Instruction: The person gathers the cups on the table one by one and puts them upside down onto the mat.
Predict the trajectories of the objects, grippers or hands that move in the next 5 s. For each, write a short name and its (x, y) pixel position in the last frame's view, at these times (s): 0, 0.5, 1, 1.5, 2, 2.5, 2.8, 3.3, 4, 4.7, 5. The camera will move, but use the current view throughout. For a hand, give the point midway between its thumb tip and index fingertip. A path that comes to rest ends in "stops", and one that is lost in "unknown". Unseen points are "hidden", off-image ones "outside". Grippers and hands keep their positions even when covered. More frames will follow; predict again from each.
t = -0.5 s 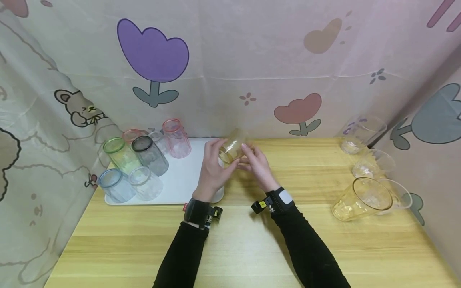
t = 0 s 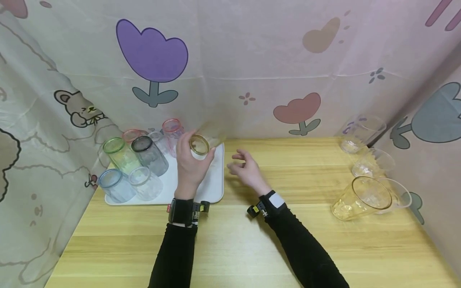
short amber glass: (205, 141) (185, 144) (181, 149) (181, 154) (180, 156) (178, 157) (178, 156) (177, 161) stops
left hand: (207, 139) (185, 139) (181, 144) (180, 149) (179, 151) (177, 152) (177, 152) (184, 145) (216, 155) (226, 170) (226, 171)
right hand: (236, 158) (225, 176) (224, 181) (224, 180) (224, 180) (224, 180) (224, 180) (227, 166) (269, 147) (315, 156) (346, 167)

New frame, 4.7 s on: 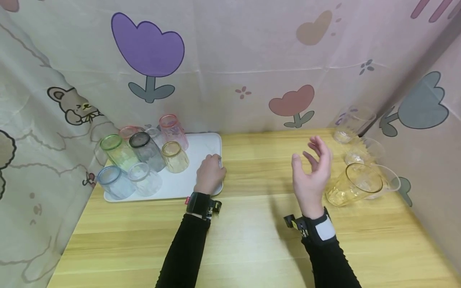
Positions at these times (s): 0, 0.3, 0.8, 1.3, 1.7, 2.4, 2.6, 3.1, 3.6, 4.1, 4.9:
tall amber glass: (354, 185) (354, 185) (354, 185) (357, 183) (357, 183) (334, 167) (316, 158) (278, 148) (257, 150) (262, 151) (243, 149)
left hand: (224, 164) (225, 165) (225, 165) (224, 164) (224, 164) (225, 164) (224, 164) (224, 165) (230, 161) (249, 159) (242, 151)
right hand: (310, 146) (340, 155) (380, 178) (369, 184) (366, 182) (346, 166) (328, 156) (290, 141) (267, 145) (271, 145) (258, 150)

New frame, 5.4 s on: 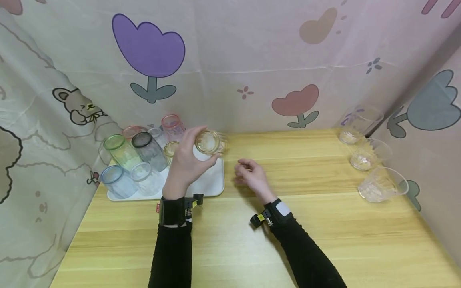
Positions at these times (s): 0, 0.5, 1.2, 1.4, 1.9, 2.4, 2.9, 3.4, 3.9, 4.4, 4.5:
tall amber glass: (210, 142) (195, 150) (174, 166) (171, 169) (170, 171) (171, 173) stops
left hand: (215, 141) (196, 143) (176, 155) (171, 157) (171, 160) (172, 163) (174, 150) (200, 138) (227, 151) (229, 170) (228, 171)
right hand: (240, 165) (225, 178) (226, 180) (226, 180) (225, 180) (225, 180) (229, 170) (255, 148) (304, 132) (365, 142) (376, 146)

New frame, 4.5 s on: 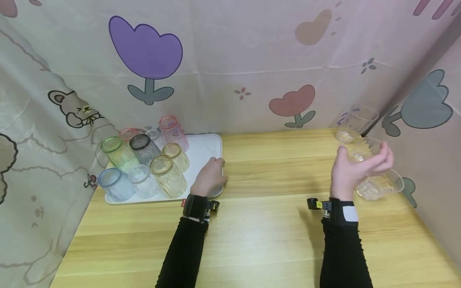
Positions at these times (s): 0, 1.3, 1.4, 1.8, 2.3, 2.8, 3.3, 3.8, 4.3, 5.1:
clear faceted glass: (380, 184) (380, 184) (380, 182) (380, 182) (371, 169) (322, 147) (274, 142) (241, 145) (235, 148) (224, 138)
left hand: (227, 172) (226, 172) (226, 172) (227, 172) (226, 172) (227, 171) (233, 161) (236, 148) (233, 150) (222, 137)
right hand: (372, 145) (396, 183) (391, 183) (384, 184) (380, 172) (333, 149) (283, 141) (250, 142) (240, 144) (239, 151)

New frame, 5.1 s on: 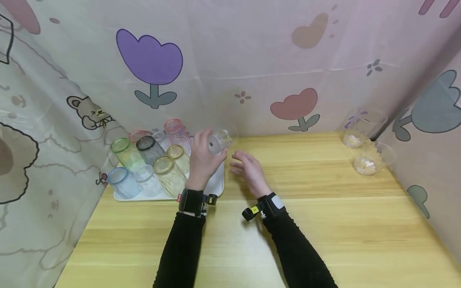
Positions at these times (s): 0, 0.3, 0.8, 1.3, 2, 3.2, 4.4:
clear faceted glass: (222, 140) (215, 136) (210, 136) (209, 137) (210, 137) (208, 141) (208, 141)
left hand: (221, 140) (216, 131) (212, 131) (210, 134) (211, 132) (224, 163) (225, 174)
right hand: (238, 154) (228, 169) (224, 182) (223, 185) (223, 183) (286, 137) (394, 148)

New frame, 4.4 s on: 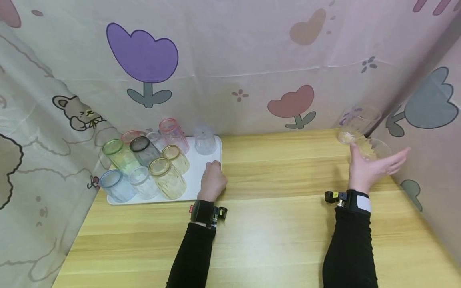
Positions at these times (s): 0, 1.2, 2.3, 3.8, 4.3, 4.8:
short clear glass: (370, 152) (369, 153) (339, 130) (242, 149) (236, 148) (210, 145)
left hand: (223, 173) (222, 172) (223, 169) (242, 152) (237, 150) (214, 141)
right hand: (390, 144) (378, 153) (353, 125) (254, 145) (254, 143) (235, 163)

